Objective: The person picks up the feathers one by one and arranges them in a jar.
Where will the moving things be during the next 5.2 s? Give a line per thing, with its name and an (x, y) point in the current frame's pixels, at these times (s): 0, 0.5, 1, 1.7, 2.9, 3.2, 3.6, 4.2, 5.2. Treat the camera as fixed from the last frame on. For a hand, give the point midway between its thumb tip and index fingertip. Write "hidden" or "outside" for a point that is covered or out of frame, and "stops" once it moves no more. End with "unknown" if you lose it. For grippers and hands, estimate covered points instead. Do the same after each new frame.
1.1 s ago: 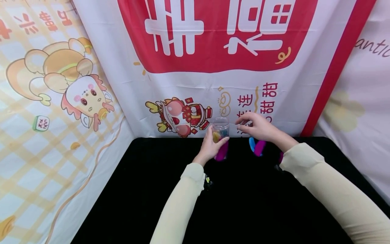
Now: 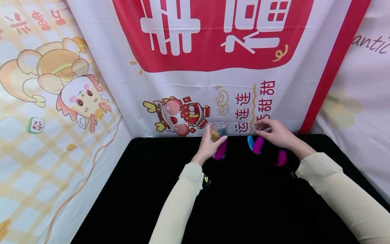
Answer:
fluffy magenta feather: (282, 159) (282, 159) (282, 159) (282, 159) (285, 163) (285, 163) (284, 163) (272, 158) (254, 149)
right hand: (252, 129) (261, 135) (271, 141) (280, 148) (277, 156) (277, 156) (277, 154) (269, 146) (255, 136)

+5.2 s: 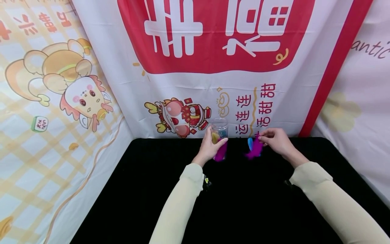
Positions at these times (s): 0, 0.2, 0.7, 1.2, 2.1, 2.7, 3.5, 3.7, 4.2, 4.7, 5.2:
fluffy magenta feather: (255, 150) (253, 148) (251, 143) (248, 140) (242, 131) (234, 122) (223, 112) (223, 113) (221, 123) (221, 128) (218, 132)
right hand: (255, 137) (254, 136) (252, 132) (250, 130) (244, 121) (236, 115) (229, 105) (228, 106) (221, 113) (218, 119) (215, 122)

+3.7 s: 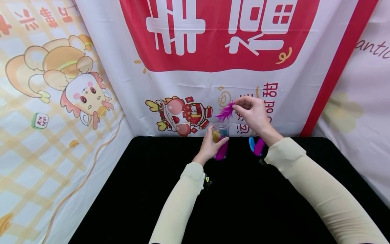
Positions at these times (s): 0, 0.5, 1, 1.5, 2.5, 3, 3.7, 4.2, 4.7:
fluffy magenta feather: (225, 113) (223, 122) (222, 127) (220, 132) hidden hidden hidden hidden hidden
right hand: (230, 105) (223, 112) (219, 118) (217, 121) (219, 119) (223, 120) (230, 121) (237, 123) (243, 127)

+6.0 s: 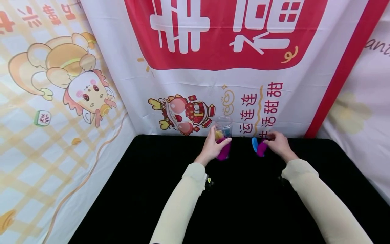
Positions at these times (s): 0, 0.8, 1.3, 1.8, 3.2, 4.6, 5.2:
smooth magenta feather: (262, 148) (262, 148) (262, 148) (262, 148) (261, 148) (260, 143) (259, 137)
right hand: (262, 138) (262, 144) (262, 145) (262, 146) (261, 141) (259, 135) (258, 128)

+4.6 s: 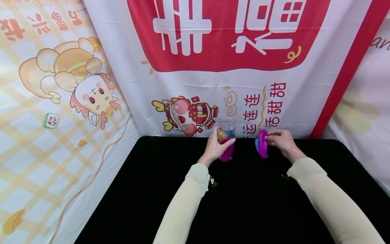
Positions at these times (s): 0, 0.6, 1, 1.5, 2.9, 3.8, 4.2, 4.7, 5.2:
smooth magenta feather: (263, 144) (261, 137) (260, 135) (258, 132) (246, 116) (236, 108) (231, 108) (230, 118) (231, 119)
right hand: (262, 136) (261, 129) (259, 126) (257, 123) (246, 106) (237, 98) (232, 100) (231, 107) (232, 110)

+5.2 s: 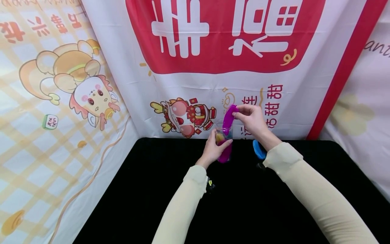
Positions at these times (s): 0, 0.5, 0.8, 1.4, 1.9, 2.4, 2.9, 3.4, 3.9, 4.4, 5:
smooth magenta feather: (228, 120) (226, 122) (225, 126) (224, 129) (224, 128) hidden hidden hidden hidden hidden hidden
right hand: (229, 111) (228, 112) (226, 116) (224, 119) (224, 119) (224, 119) (229, 119) (236, 123) (242, 127) (248, 133) (252, 136)

